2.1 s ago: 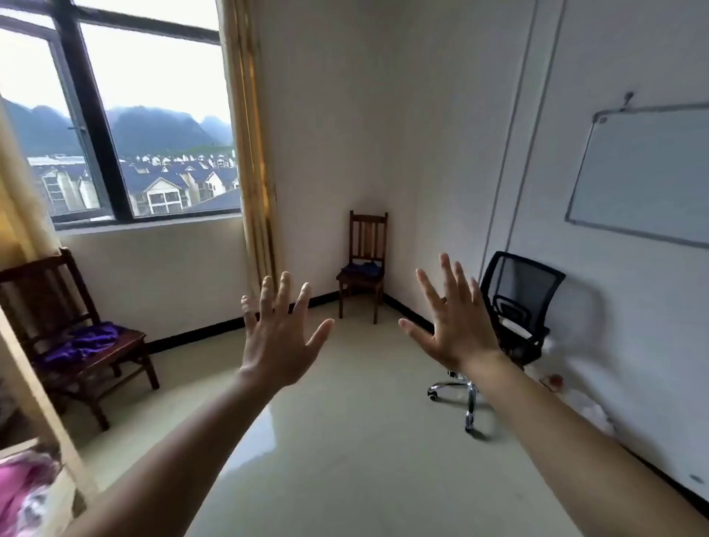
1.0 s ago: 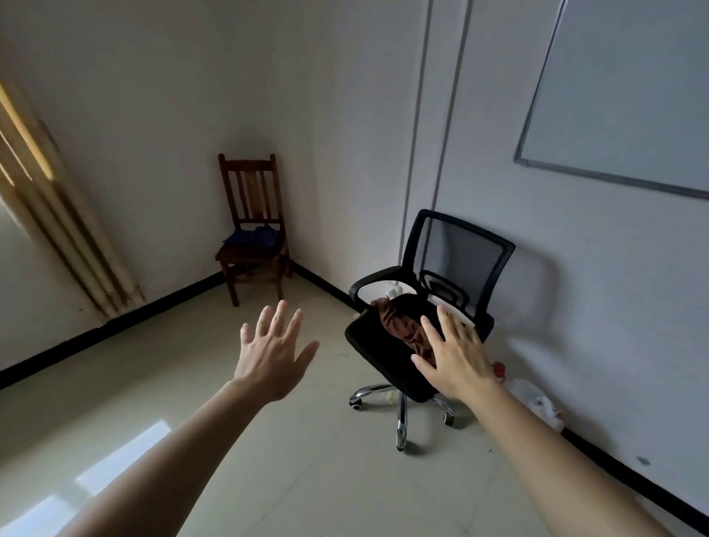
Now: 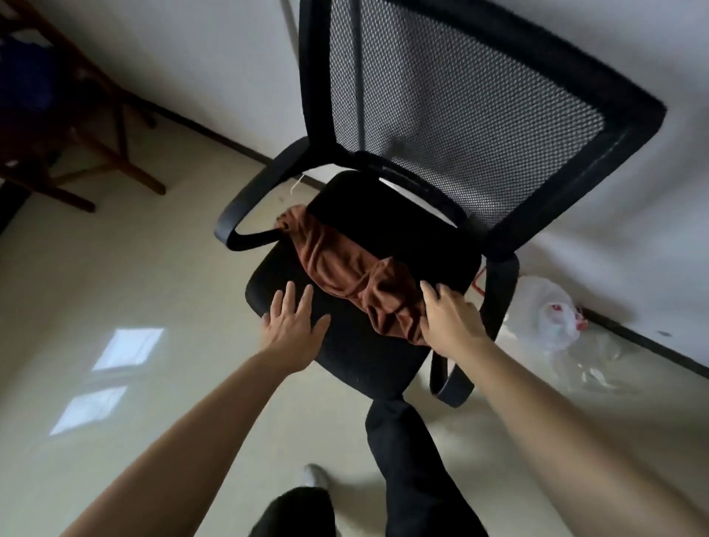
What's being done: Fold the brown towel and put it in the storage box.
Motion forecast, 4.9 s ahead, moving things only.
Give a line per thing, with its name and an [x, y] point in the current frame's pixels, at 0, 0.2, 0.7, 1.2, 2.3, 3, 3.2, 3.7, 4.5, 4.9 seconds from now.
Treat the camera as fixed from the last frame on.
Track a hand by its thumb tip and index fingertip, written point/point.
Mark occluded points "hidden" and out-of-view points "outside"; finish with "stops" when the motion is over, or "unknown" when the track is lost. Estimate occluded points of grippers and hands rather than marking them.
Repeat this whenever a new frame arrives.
brown towel: [357, 275] [352, 272] [346, 271] [299, 273] outside [264, 408] [242, 286] [314, 406] [327, 386] [343, 312]
left hand: [328, 311]/[308, 281] [353, 290]/[338, 269] [335, 296]/[341, 288] [223, 295]/[202, 253] unknown
right hand: [422, 315]/[425, 277] [406, 310]/[424, 295] [414, 308]/[416, 308] [371, 269]/[379, 256] unknown

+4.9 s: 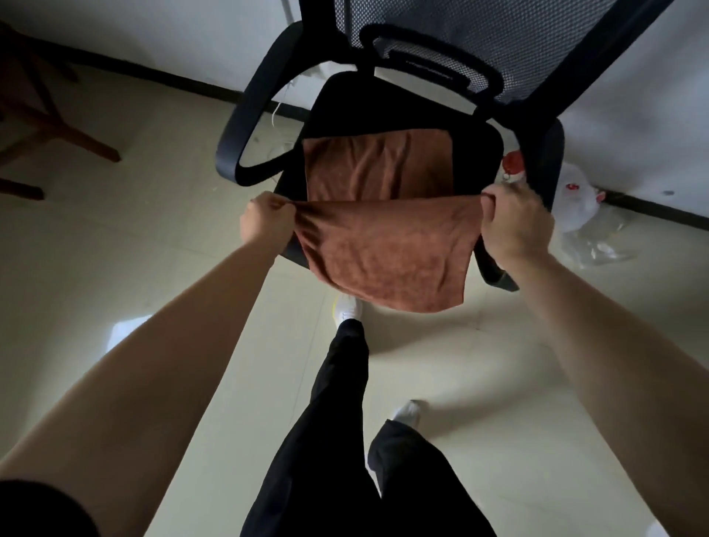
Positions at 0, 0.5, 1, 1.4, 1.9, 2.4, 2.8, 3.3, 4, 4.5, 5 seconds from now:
brown towel: [383, 227] [379, 208] [380, 201] [377, 204] [383, 213] [381, 230] [371, 260] [364, 211] [370, 204] [386, 206] [337, 197]
left hand: [287, 208]/[291, 204] [295, 145]/[299, 144] [313, 168]/[299, 159] [308, 266]/[300, 277] [325, 280]/[327, 284] [313, 291]/[311, 292] [291, 307]/[290, 307] [288, 182]/[285, 190] [367, 219]/[359, 186] [385, 245]/[376, 181] [276, 193]/[285, 196]
right hand: [490, 196]/[489, 193] [450, 134]/[453, 134] [440, 151]/[461, 139] [431, 249]/[453, 238] [455, 280]/[452, 296] [450, 292]/[450, 300] [445, 308]/[443, 315] [444, 179]/[440, 184] [419, 197]/[436, 210] [434, 197]/[445, 209] [342, 181]/[355, 177]

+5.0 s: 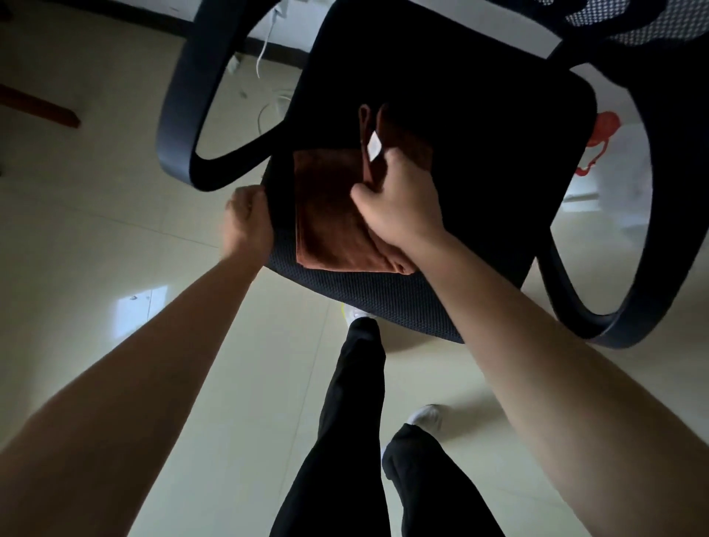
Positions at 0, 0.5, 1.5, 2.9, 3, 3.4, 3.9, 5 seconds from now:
brown towel: [349, 205] [343, 210] [373, 236] hidden hidden hidden outside outside
left hand: [261, 195]/[274, 197] [258, 206]/[268, 219] [326, 231]/[313, 168] unknown
right hand: [357, 183]/[376, 173] [377, 201]/[377, 190] [406, 261]/[420, 199] unknown

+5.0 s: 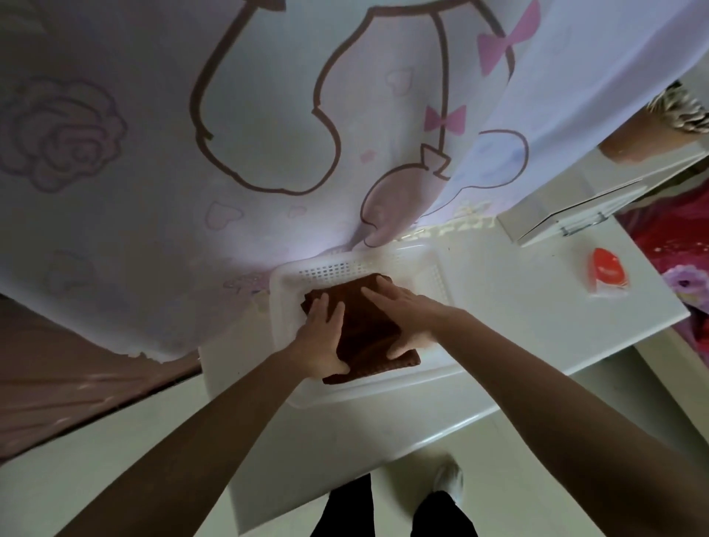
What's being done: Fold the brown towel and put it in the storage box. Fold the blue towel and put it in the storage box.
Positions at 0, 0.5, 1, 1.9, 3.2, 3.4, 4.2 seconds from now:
brown towel: [360, 328] [356, 331] [392, 421] hidden hidden hidden hidden
left hand: [350, 366]/[338, 299] [339, 365]/[330, 296] [606, 331]/[609, 246] unknown
right hand: [391, 354]/[365, 284] [390, 363]/[373, 293] outside unknown

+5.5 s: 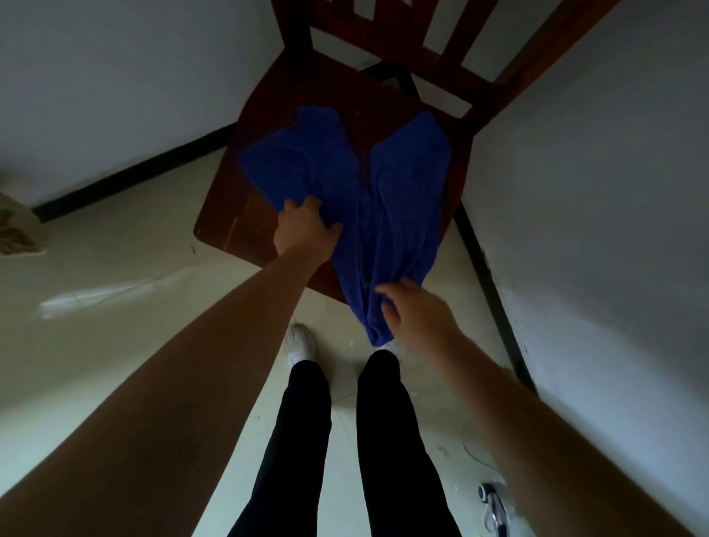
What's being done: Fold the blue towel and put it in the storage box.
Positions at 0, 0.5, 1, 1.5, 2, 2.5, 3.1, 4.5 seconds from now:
blue towel: [354, 210] [335, 243] [341, 260] [317, 270] [324, 209] [289, 226] [341, 220] hidden
left hand: [339, 222]/[316, 204] [260, 242]/[248, 232] [262, 240]/[251, 228] [245, 224]/[240, 199] [242, 188]/[239, 181] [223, 243]/[224, 218] [261, 191]/[232, 187] unknown
right hand: [384, 301]/[376, 286] [371, 251]/[374, 224] [381, 240]/[398, 236] [320, 246]/[323, 232] [413, 247]/[431, 240] [284, 217]/[289, 168] [366, 129]/[362, 139] unknown

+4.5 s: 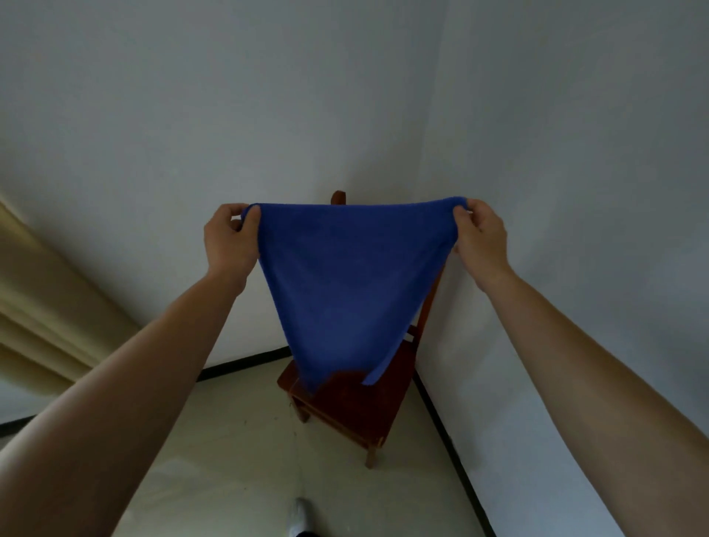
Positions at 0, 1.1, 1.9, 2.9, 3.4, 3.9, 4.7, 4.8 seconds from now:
blue towel: [349, 282] [330, 235] [346, 384] [342, 373] [345, 377] [345, 379] [343, 376] [341, 374]
left hand: [254, 208]/[252, 209] [235, 161]/[237, 165] [277, 413]/[276, 419] [292, 342]/[291, 347] [295, 341]/[293, 345] [295, 407]/[288, 408] [304, 418]/[296, 407] [312, 413]/[308, 402]
right hand: [459, 206]/[449, 212] [441, 164]/[431, 164] [439, 390]/[437, 406] [387, 338]/[388, 346] [386, 333]/[393, 337] [391, 385]/[402, 397] [393, 414]/[396, 419] [391, 417]/[397, 415]

